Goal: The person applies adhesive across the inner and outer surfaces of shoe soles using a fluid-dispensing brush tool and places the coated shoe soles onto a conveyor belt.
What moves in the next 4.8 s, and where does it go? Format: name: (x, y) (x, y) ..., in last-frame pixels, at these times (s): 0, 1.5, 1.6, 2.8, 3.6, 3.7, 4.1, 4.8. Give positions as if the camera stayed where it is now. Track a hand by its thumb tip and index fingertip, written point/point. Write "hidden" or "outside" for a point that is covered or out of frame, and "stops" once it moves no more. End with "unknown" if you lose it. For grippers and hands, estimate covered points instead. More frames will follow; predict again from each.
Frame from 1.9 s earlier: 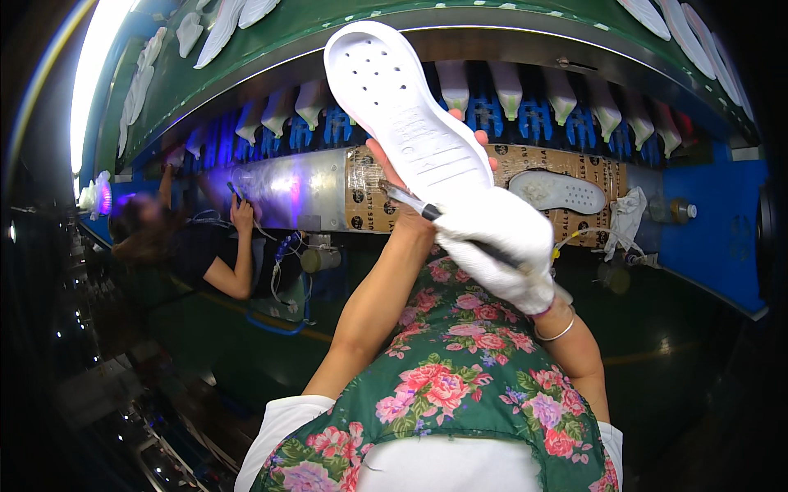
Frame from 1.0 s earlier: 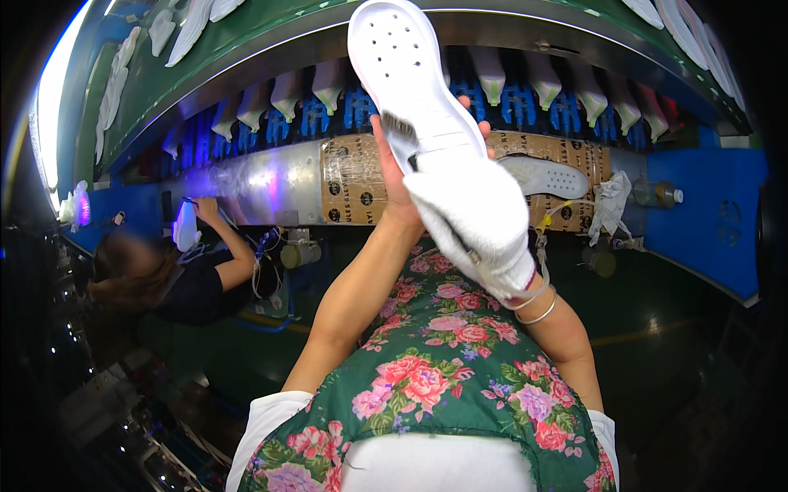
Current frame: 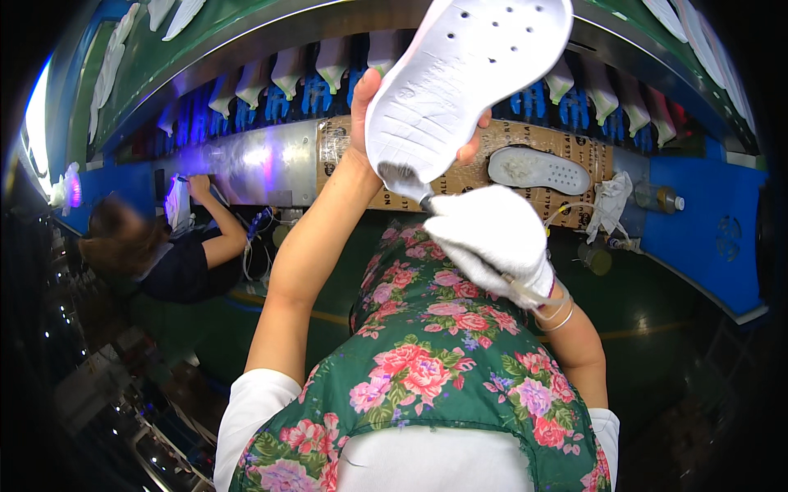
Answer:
adhesive brush with feed tube: (431, 203) (593, 214) (597, 217) (506, 166) (397, 172) (401, 148) (416, 148) (432, 168)
white shoe sole: (458, 76) (489, 105) (505, 92) hidden hidden hidden hidden hidden
white shoe sole: (185, 15) (185, 15) (185, 15) (220, 154) (386, 208) (393, 201) (395, 197) (397, 174)
left hand: (343, 67)/(476, 73) (398, 103)/(530, 80) (412, 65)/(552, 56) (160, 157)/(166, 130) (331, 183)/(431, 180) (329, 180)/(429, 163) (328, 171)/(429, 152) (316, 148)/(381, 109)
right hand: (448, 238)/(432, 225) (586, 232)/(593, 215) (590, 229)/(597, 213) (526, 176)/(522, 153) (422, 197)/(422, 176) (421, 179)/(417, 158) (435, 192)/(428, 165) (440, 217)/(439, 193)

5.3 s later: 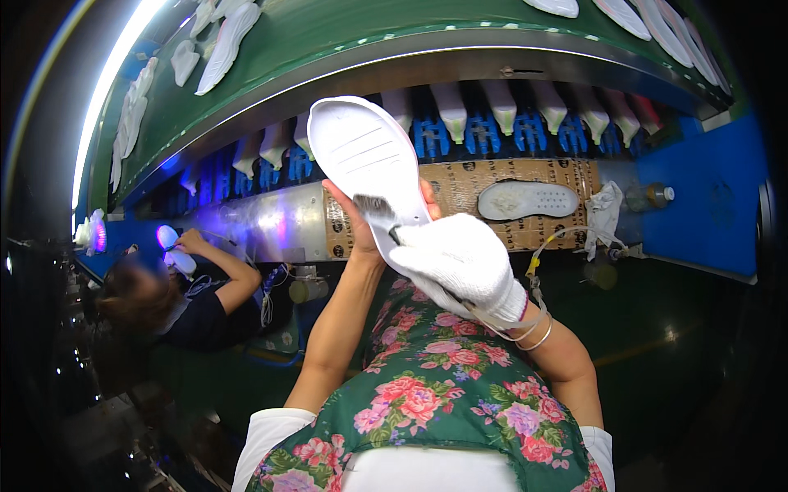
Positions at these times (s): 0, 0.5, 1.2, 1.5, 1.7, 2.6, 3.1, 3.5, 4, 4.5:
adhesive brush with feed tube: (399, 234) (391, 234) (384, 252) (379, 270) (376, 266) (408, 239) (424, 194) (405, 219) (362, 184) (372, 185)
white shoe sole: (376, 182) (339, 176) (385, 167) (403, 194) (404, 204) (387, 185) (384, 203) (368, 198) (373, 200) (379, 197)
left hand: (313, 187)/(414, 171) (288, 183)/(372, 162) (326, 140)/(416, 150) (389, 150)/(436, 170) (421, 161)/(435, 184) (389, 128)/(432, 159) (399, 191)/(425, 175) (339, 205)/(387, 168) (338, 216)/(405, 179) (350, 211)/(416, 180)
right hand: (421, 259)/(410, 247) (404, 274)/(388, 257) (403, 281)/(384, 270) (402, 289)/(385, 278) (401, 288)/(381, 279) (428, 244)/(421, 228) (438, 200)/(434, 184) (421, 236)/(417, 220) (395, 232)/(369, 198) (389, 218)/(386, 197)

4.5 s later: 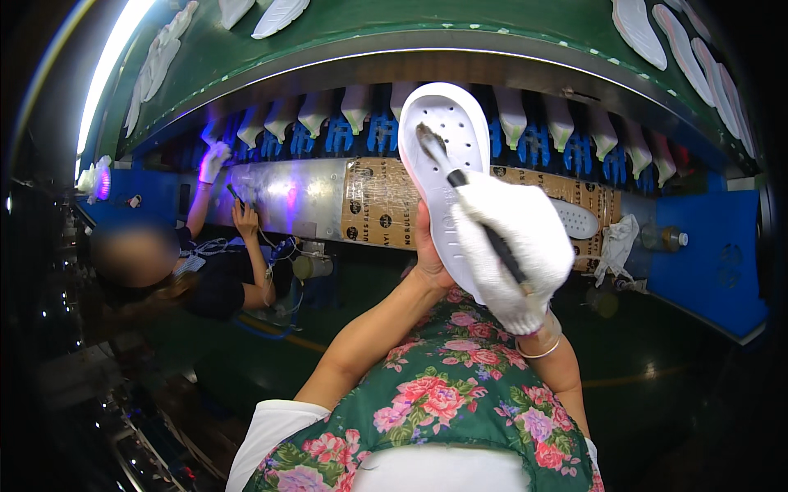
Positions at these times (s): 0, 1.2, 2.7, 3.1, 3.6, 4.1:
adhesive brush with feed tube: (457, 180) (466, 213) (444, 253) (521, 185) (568, 252) (516, 240)
white shoe sole: (449, 191) (417, 147) (491, 148) (472, 187) (545, 73) hidden
left hand: (409, 199)/(477, 180) (368, 156)/(464, 135) (408, 118)/(496, 136) (424, 159)/(490, 169) (488, 40)/(572, 55) (377, 11)/outside
right hand: (466, 216)/(472, 196) (469, 252)/(467, 236) (461, 274)/(463, 257) (526, 209)/(530, 192) (580, 261)/(585, 246) (527, 243)/(528, 230)

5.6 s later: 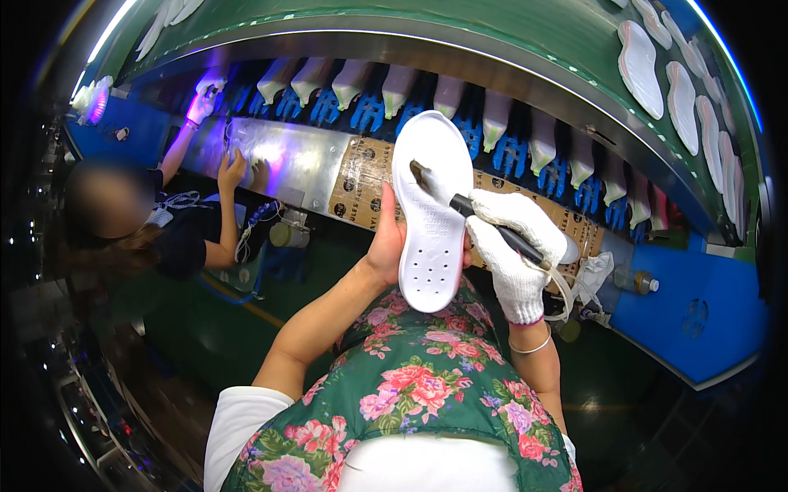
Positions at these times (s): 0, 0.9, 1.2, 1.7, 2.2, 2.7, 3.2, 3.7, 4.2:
adhesive brush with feed tube: (462, 204) (416, 216) (406, 228) (426, 215) (400, 246) (415, 227) (411, 234) (487, 198) (441, 234)
white shoe sole: (432, 212) (417, 197) (408, 190) (388, 157) (393, 129) (454, 148) (456, 179) (450, 165) (475, 198)
left hand: (375, 183)/(464, 204) (359, 174)/(440, 161) (351, 170)/(439, 166) (331, 145)/(436, 161) (331, 113)/(434, 125) (419, 98)/(478, 141) (483, 141)/(468, 167) (446, 117)/(485, 152) (501, 157)/(499, 187)
right hand: (474, 225)/(480, 209) (437, 245)/(439, 227) (424, 254)/(420, 241) (427, 257)/(419, 238) (417, 267)/(413, 256) (424, 261)/(410, 245) (426, 257)/(419, 241) (506, 209)/(507, 189) (457, 255)/(456, 240)

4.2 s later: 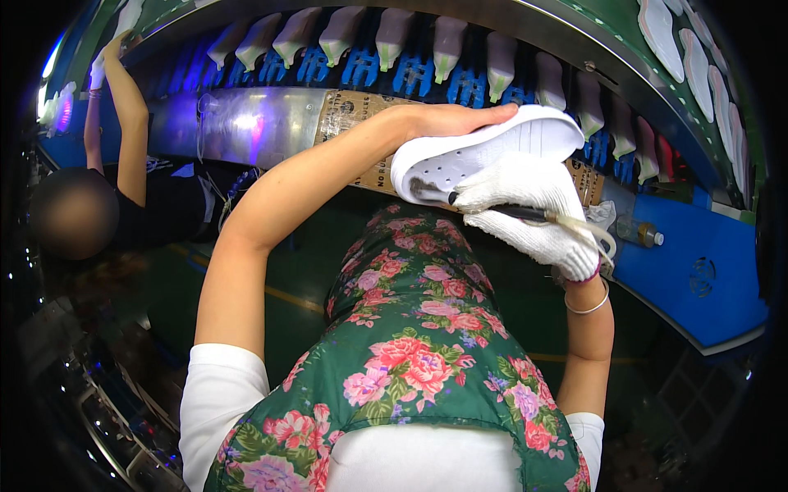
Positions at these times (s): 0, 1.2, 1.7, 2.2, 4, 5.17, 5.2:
adhesive brush with feed tube: (457, 198) (554, 163) (512, 192) (602, 170) (542, 191) (497, 143) (502, 146)
white shoe sole: (486, 151) (489, 155) (480, 149) (507, 151) (507, 149) (480, 134) (483, 134)
left hand: (516, 108)/(511, 139) (472, 100)/(529, 148) (452, 91)/(506, 123) (487, 95)/(541, 137) (460, 148)/(518, 124) (438, 127)/(506, 132) (436, 124)/(504, 128)
right hand: (476, 222)/(475, 205) (570, 167)/(570, 151) (528, 194)/(532, 179) (625, 185)/(612, 157) (547, 222)/(563, 201) (507, 180)/(522, 167) (515, 177)/(532, 164)

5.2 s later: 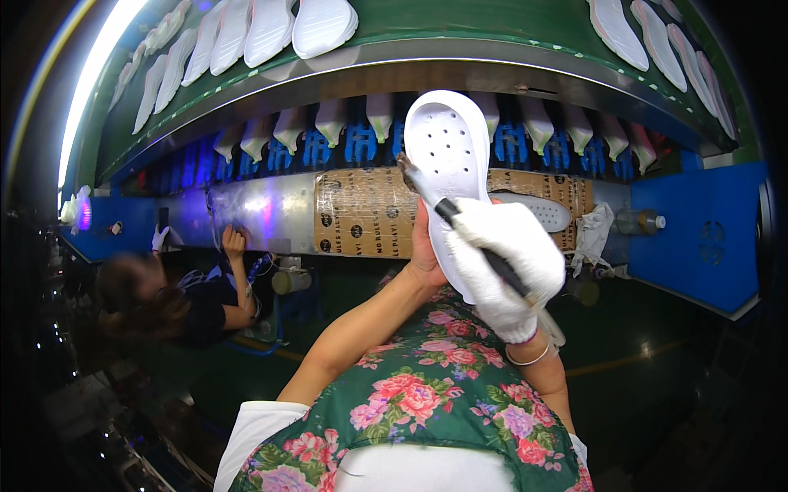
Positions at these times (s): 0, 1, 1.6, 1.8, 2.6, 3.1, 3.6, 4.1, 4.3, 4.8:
adhesive brush with feed tube: (447, 210) (439, 218) (427, 248) (427, 269) (427, 264) (418, 266) (520, 169) (493, 271) (511, 271) (599, 168)
white shoe sole: (453, 191) (404, 175) (427, 157) (428, 152) (472, 177) (452, 154) (445, 209) (442, 193) (443, 192) (467, 222)
left hand: (409, 196)/(473, 178) (356, 178)/(449, 166) (357, 169)/(448, 147) (345, 156)/(445, 143) (377, 141)/(464, 154) (362, 136)/(464, 145) (386, 197)/(456, 196) (372, 215)/(444, 191) (369, 207)/(446, 185) (406, 222)/(467, 217)
right hand: (467, 232)/(474, 218) (439, 263)/(431, 249) (438, 278)/(433, 267) (431, 284)/(430, 271) (437, 294)/(432, 279) (435, 283)/(433, 266) (519, 197)/(523, 181) (503, 286)/(503, 272) (525, 279)/(525, 265) (630, 193)/(607, 143)

